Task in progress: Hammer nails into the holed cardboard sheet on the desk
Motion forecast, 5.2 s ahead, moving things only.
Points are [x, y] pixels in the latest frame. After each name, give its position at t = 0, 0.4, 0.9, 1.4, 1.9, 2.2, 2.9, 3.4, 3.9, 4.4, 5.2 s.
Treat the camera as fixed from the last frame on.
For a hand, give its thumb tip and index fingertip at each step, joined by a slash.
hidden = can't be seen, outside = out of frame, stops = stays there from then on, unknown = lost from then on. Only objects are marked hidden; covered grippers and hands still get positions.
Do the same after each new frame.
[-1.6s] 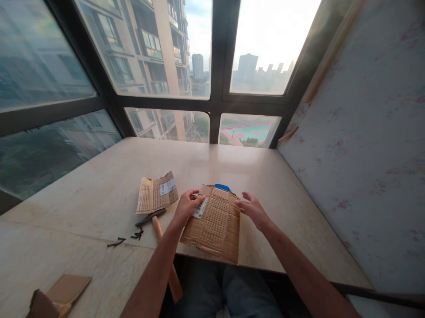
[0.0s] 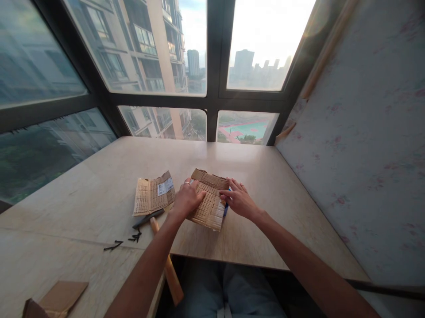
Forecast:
large perforated cardboard sheet: [208, 201] [210, 206] [211, 207] [211, 212] [215, 209] [216, 208] [214, 207] [217, 213] stops
left hand: [204, 191]/[198, 183] [204, 196]/[198, 189] [202, 197]/[194, 190] [199, 201]/[193, 194] [202, 197]/[198, 191] [202, 198]/[196, 191] [198, 210]/[196, 207] [203, 222]/[197, 213] [202, 220]/[200, 214] [195, 219]/[195, 217] [196, 221]/[198, 222]
right hand: [222, 196]/[219, 194] [227, 196]/[228, 183] [227, 200]/[228, 188] [231, 206]/[232, 196] [231, 198]/[231, 191] [231, 194]/[235, 186] [224, 224]/[220, 209] [235, 240]/[218, 225] [230, 246]/[219, 219] [211, 203]/[210, 193] [212, 198]/[212, 194]

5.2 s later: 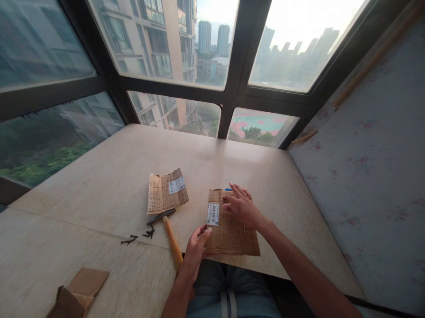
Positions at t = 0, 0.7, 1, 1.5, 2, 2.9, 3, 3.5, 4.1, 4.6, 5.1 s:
wooden-handled hammer: [173, 244] [173, 244] [173, 244] [177, 252] [178, 244] [262, 259] [269, 254] [275, 249] [256, 227] [254, 225] [251, 219]
black nail: hidden hidden hidden hidden hidden hidden [159, 217] [222, 189] stops
left hand: [211, 228]/[210, 226] [194, 240]/[190, 233] [157, 254]/[154, 246] [147, 242]/[145, 235] [142, 240]/[146, 238] [146, 234]/[145, 234] [164, 221]/[162, 217] [223, 189]/[224, 187] [224, 190]/[227, 188] [223, 190]/[228, 188] [223, 190]/[225, 185]
right hand: [225, 205]/[224, 200] [253, 262]/[251, 246] [242, 277]/[239, 264] [172, 270]/[173, 256] [176, 249]/[173, 246] [253, 250]/[243, 243] [260, 244]/[252, 239] [265, 236]/[257, 232] [246, 215]/[242, 213] [245, 213]/[241, 211] [242, 207]/[238, 204]

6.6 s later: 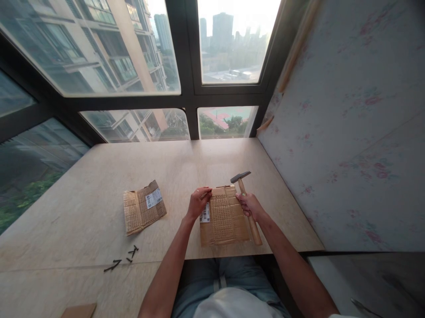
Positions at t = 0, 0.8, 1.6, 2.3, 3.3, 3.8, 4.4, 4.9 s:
wooden-handled hammer: [248, 204] [248, 209] [248, 205] [248, 206] [253, 208] [237, 214] stops
right hand: [235, 194]/[241, 198] [235, 198]/[241, 201] [235, 194]/[242, 197] [234, 195]/[241, 198] [243, 193]/[243, 197] [226, 204]/[229, 211] stops

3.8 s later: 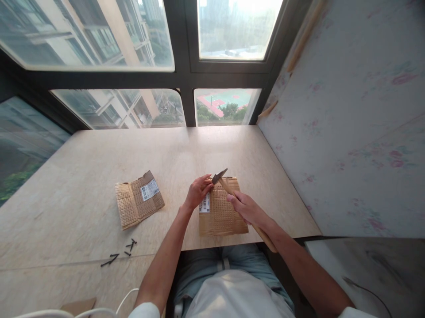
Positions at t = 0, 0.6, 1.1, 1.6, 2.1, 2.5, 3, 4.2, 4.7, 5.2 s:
wooden-handled hammer: [241, 206] [240, 204] [242, 206] [250, 213] [246, 231] [251, 236] [259, 242] [273, 264] [274, 255] [273, 236]
black nail: [127, 254] [127, 254] [127, 254] [127, 254] [127, 254] hidden hidden [155, 251] [209, 187] [214, 181]
left hand: [212, 185]/[212, 175] [212, 186]/[211, 175] [213, 186]/[210, 176] [190, 191]/[189, 184] [121, 270]/[115, 267] [128, 259]/[130, 252] [125, 259]/[130, 257] [157, 256]/[158, 245] [212, 188]/[207, 188] [216, 180]/[215, 178]
right hand: [229, 196]/[231, 203] [227, 195]/[231, 204] [228, 195]/[231, 202] [236, 200]/[238, 206] [235, 220]/[238, 224] [240, 226]/[241, 228] [248, 234]/[248, 235] [258, 248]/[255, 247] [262, 236]/[257, 239] [260, 220]/[259, 225]

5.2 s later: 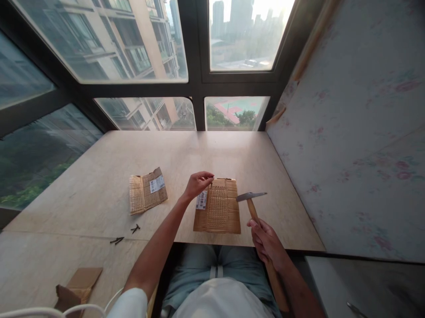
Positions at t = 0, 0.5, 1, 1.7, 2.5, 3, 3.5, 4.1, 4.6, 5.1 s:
wooden-handled hammer: [262, 238] [260, 238] [261, 239] [259, 235] [254, 227] [245, 211] [235, 206] stops
right hand: [250, 221]/[251, 227] [248, 220]/[249, 226] [249, 219]/[249, 225] [246, 217]/[247, 222] [242, 212]/[242, 218] [233, 198]/[233, 204] [223, 195]/[226, 203] [225, 196]/[228, 203] unknown

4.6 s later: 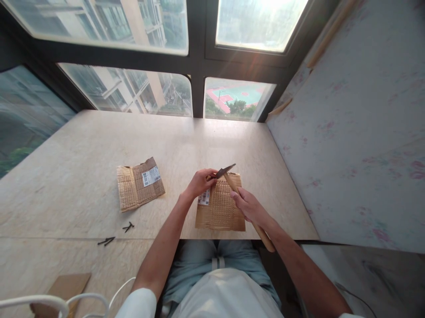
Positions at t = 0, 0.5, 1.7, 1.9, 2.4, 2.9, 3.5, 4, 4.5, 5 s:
wooden-handled hammer: [246, 203] [245, 203] [244, 202] [244, 201] [242, 202] [244, 199] [261, 214] [265, 220] stops
left hand: [215, 180]/[220, 175] [216, 180]/[219, 174] [215, 182]/[216, 176] [215, 181]/[216, 177] [214, 180]/[216, 181] [214, 180]/[216, 180] [174, 189]/[175, 185] [127, 240]/[125, 234] [124, 233]/[126, 232] [120, 234]/[123, 235]

